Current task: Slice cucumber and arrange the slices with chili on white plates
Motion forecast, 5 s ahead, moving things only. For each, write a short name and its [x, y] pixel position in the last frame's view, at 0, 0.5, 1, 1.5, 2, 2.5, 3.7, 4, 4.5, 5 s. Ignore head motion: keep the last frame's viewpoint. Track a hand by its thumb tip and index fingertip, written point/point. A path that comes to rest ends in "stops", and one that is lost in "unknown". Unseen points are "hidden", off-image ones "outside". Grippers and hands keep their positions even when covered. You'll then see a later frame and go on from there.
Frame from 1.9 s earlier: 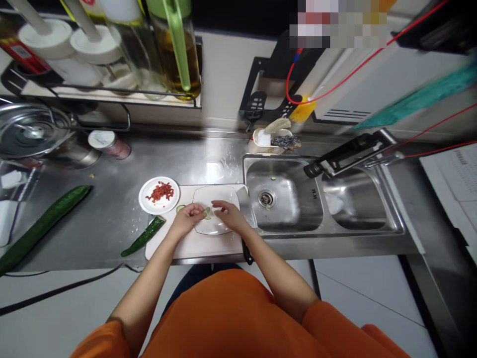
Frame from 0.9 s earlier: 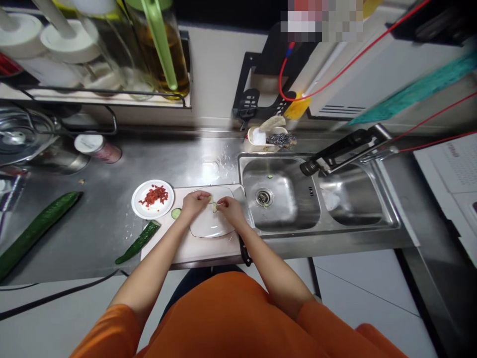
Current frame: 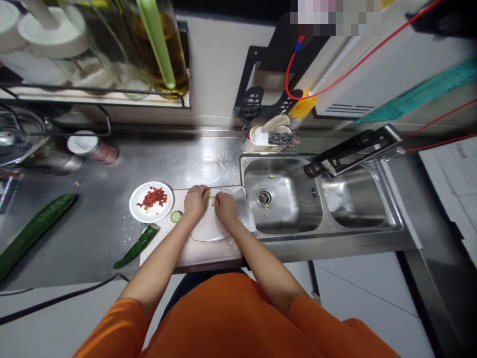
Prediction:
thin cucumber slice: hidden hidden hidden [178, 215] [177, 215] [182, 216] [212, 200] stops
left hand: [207, 192]/[208, 190] [207, 191]/[209, 191] [207, 191]/[208, 190] [175, 213]/[175, 210] [174, 219]/[172, 217] [182, 218]/[179, 216] [207, 201]/[203, 197] stops
right hand: [219, 200]/[215, 200] [215, 209]/[210, 203] [215, 209]/[210, 203] [219, 217]/[215, 212] [219, 224]/[215, 220] [214, 222]/[209, 219] [218, 197]/[216, 198] [218, 192]/[215, 193] stops

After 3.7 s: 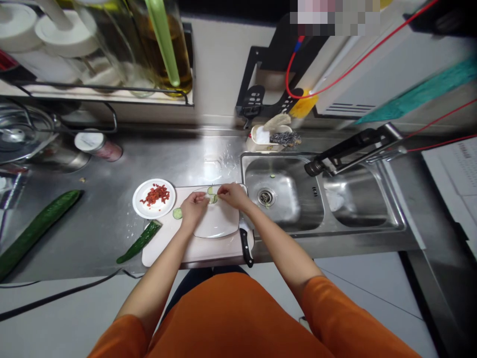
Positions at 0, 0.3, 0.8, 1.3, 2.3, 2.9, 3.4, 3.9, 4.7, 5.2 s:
thin cucumber slice: hidden hidden hidden hidden [182, 211] [178, 213] [178, 213] [210, 217] [230, 211] [229, 209]
left hand: [209, 198]/[204, 194] [206, 196]/[204, 192] [207, 197]/[205, 193] [206, 197]/[206, 193] [181, 209]/[180, 206] [177, 216]/[174, 214] [176, 216]/[174, 215] [212, 217]/[208, 217] [225, 212]/[223, 211] [223, 211]/[224, 211]
right hand: [220, 195]/[218, 195] [219, 190]/[217, 191] [218, 189]/[216, 191] [216, 188]/[216, 190] [225, 204]/[223, 206] [218, 222]/[217, 226] [217, 225]/[216, 227] [214, 215]/[212, 213] [235, 208]/[234, 207] [234, 204]/[232, 206]

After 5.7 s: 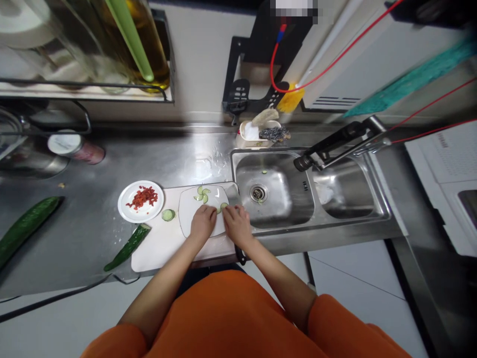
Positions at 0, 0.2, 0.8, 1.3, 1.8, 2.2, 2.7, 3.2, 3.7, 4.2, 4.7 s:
thin cucumber slice: hidden hidden hidden hidden [166, 215] [166, 216] [205, 222] [217, 218] [222, 210] stops
left hand: [215, 211]/[217, 211] [216, 211]/[217, 211] [216, 211]/[217, 211] [200, 215]/[201, 211] [166, 218]/[162, 217] [166, 217]/[164, 218] [205, 220]/[202, 219] [216, 215]/[212, 214] [216, 205]/[216, 204] stops
right hand: [226, 216]/[222, 208] [225, 219]/[222, 208] [225, 219]/[223, 208] [225, 225]/[224, 215] [217, 232]/[215, 224] [215, 234]/[212, 228] [211, 216]/[209, 214] [223, 219]/[220, 221] [227, 210]/[225, 211] stops

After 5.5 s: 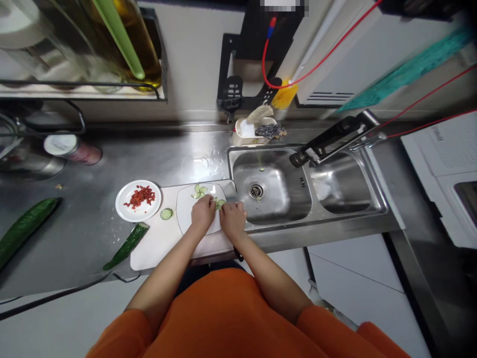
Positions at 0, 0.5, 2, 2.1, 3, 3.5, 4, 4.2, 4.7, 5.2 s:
thin cucumber slice: [218, 203] [218, 204] [208, 210] stops
thin cucumber slice: hidden hidden [185, 222] [191, 223] [200, 218] [201, 222] [200, 224] stops
left hand: [214, 201]/[213, 199] [213, 201]/[213, 199] [187, 219]/[184, 218] [194, 219]/[191, 217] [199, 217]/[199, 214] [197, 218]/[199, 219] [198, 218]/[199, 216] [198, 219]/[201, 214] [199, 219]/[201, 217] [188, 217]/[191, 214]
right hand: [222, 210]/[223, 210] [222, 210]/[223, 210] [201, 218]/[198, 214] [200, 216]/[198, 215] [208, 221]/[207, 219] [209, 223]/[208, 220] [207, 232]/[204, 228] stops

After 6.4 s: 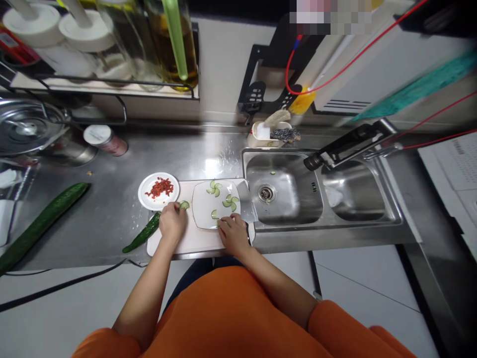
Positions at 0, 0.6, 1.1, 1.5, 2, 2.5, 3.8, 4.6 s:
thin cucumber slice: [183, 206] [211, 210] [216, 212] [216, 216] [217, 217] [216, 216] [212, 218] [212, 218]
thin cucumber slice: hidden hidden hidden hidden hidden hidden [183, 205] [203, 207]
left hand: [182, 208]/[179, 207] [211, 208]/[206, 208] [210, 211]/[208, 208] [211, 219]/[208, 217] [210, 221]/[210, 221] [211, 221]/[212, 220] [182, 208]/[180, 206] [202, 204]/[198, 206]
right hand: [220, 227]/[217, 223] [214, 207]/[212, 206] [218, 210]/[216, 210] [220, 213]/[219, 213] [221, 212]/[220, 214] [219, 212]/[219, 215] [225, 217]/[224, 220] [208, 203]/[205, 204]

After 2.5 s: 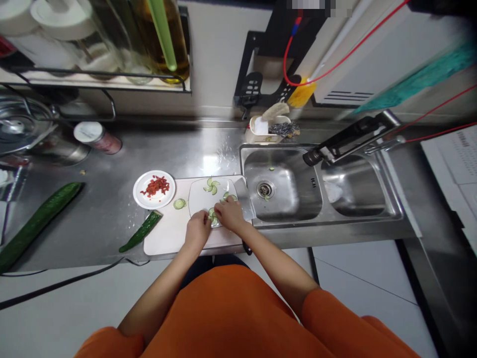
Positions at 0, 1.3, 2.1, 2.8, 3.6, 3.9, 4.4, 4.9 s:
thin cucumber slice: hidden [180, 203] [200, 205] stops
left hand: [208, 219]/[209, 218] [179, 206]/[176, 204] [198, 202]/[195, 204] [196, 205]/[194, 202] [191, 205]/[192, 202] [196, 213]/[199, 206] [198, 216]/[199, 208] [182, 211]/[184, 204]
right hand: [216, 210]/[217, 213] [222, 215]/[222, 217] [204, 201]/[202, 202] [208, 201]/[207, 202] [205, 197]/[204, 198] [209, 203]/[205, 202] [207, 209]/[202, 203] [211, 207]/[204, 203]

